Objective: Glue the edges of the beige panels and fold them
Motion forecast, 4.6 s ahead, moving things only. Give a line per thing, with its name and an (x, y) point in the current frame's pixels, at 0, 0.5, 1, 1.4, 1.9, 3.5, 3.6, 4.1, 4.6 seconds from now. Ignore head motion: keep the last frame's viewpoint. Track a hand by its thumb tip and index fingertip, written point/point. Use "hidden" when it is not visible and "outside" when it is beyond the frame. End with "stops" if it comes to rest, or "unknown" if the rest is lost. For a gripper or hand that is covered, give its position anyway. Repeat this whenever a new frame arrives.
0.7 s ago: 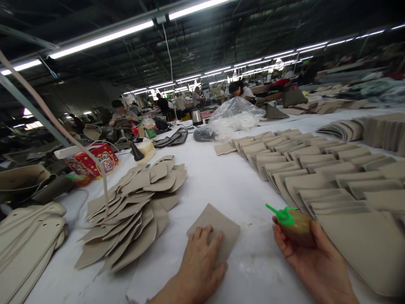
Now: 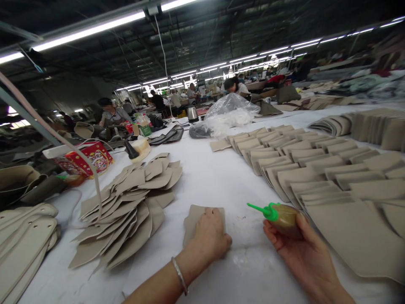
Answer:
glue bottle with green nozzle: (284, 220) (280, 220) (253, 218) (246, 221) (249, 216) (244, 237) (246, 233) (246, 241) (248, 239)
beige panel: (204, 225) (195, 217) (194, 218) (194, 218) (194, 218) (195, 222) stops
left hand: (224, 236)/(218, 218) (207, 229)/(212, 225) (205, 226)/(220, 217) (206, 226)/(216, 224) (208, 225)/(214, 226) (207, 225)/(217, 220) stops
right hand: (295, 214)/(283, 209) (286, 216)/(279, 206) (245, 222)/(253, 201) (238, 223)/(244, 204) (241, 216)/(248, 201) (240, 234)/(243, 216) (240, 234)/(244, 216) (241, 245)/(243, 221) (243, 240)/(246, 219)

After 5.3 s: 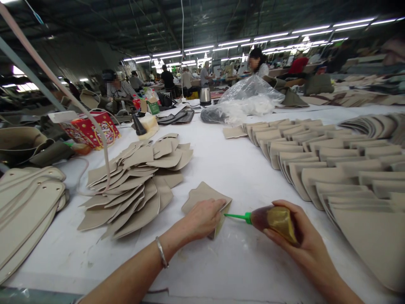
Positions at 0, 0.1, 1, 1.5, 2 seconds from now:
glue bottle with green nozzle: (273, 223) (276, 219) (278, 211) (269, 230) (269, 239)
right hand: (268, 222)/(275, 205) (268, 221)/(276, 203) (270, 214)/(280, 195) (264, 231)/(269, 213) (265, 238)/(270, 220)

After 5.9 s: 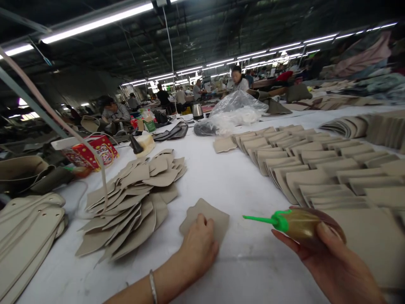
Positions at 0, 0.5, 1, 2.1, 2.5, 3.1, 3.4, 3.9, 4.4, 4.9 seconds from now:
glue bottle with green nozzle: (305, 228) (301, 226) hidden (258, 222) (263, 226) (264, 230) (261, 239) (262, 242) stops
left hand: (213, 242)/(213, 232) (218, 243)/(218, 232) (215, 222)/(223, 222) (220, 225)/(225, 221) (219, 224)/(225, 221) (217, 223)/(220, 222) stops
right hand: (317, 221)/(304, 211) (302, 220)/(296, 207) unknown

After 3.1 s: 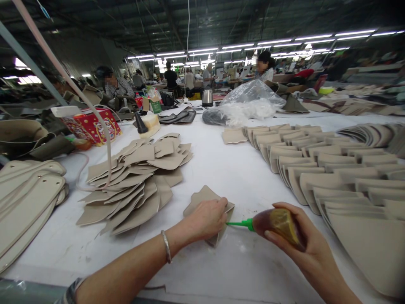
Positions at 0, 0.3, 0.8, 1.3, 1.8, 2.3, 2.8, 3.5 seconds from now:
glue bottle with green nozzle: (277, 226) (273, 234) (274, 237) (274, 236) (276, 238) (275, 235) (281, 224) (276, 235)
right hand: (266, 229)/(273, 210) (264, 236)/(270, 216) (265, 240)/(271, 218) (268, 238)/(274, 218) (269, 240)/(274, 220) (270, 234)/(275, 214) (274, 229)/(281, 209) (270, 234)/(276, 214)

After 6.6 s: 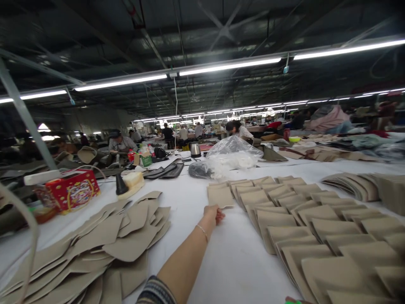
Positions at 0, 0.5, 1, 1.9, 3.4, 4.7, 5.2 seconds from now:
beige panel: hidden (162, 214) (173, 256) outside outside outside outside
beige panel: hidden hidden (142, 280) outside outside stops
left hand: (225, 204)/(222, 206) (175, 226)/(173, 219) outside outside outside outside outside

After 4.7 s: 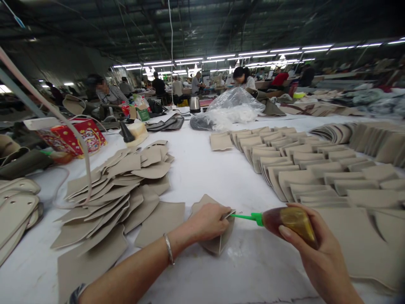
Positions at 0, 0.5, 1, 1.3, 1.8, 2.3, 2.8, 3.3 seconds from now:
glue bottle with green nozzle: (288, 225) (287, 226) (286, 227) (282, 232) (284, 223) (285, 226) (284, 230) (283, 231)
left hand: (222, 221)/(231, 223) (222, 222)/(229, 224) (224, 224)/(229, 224) (227, 226)/(233, 219) (227, 228)/(237, 219) stops

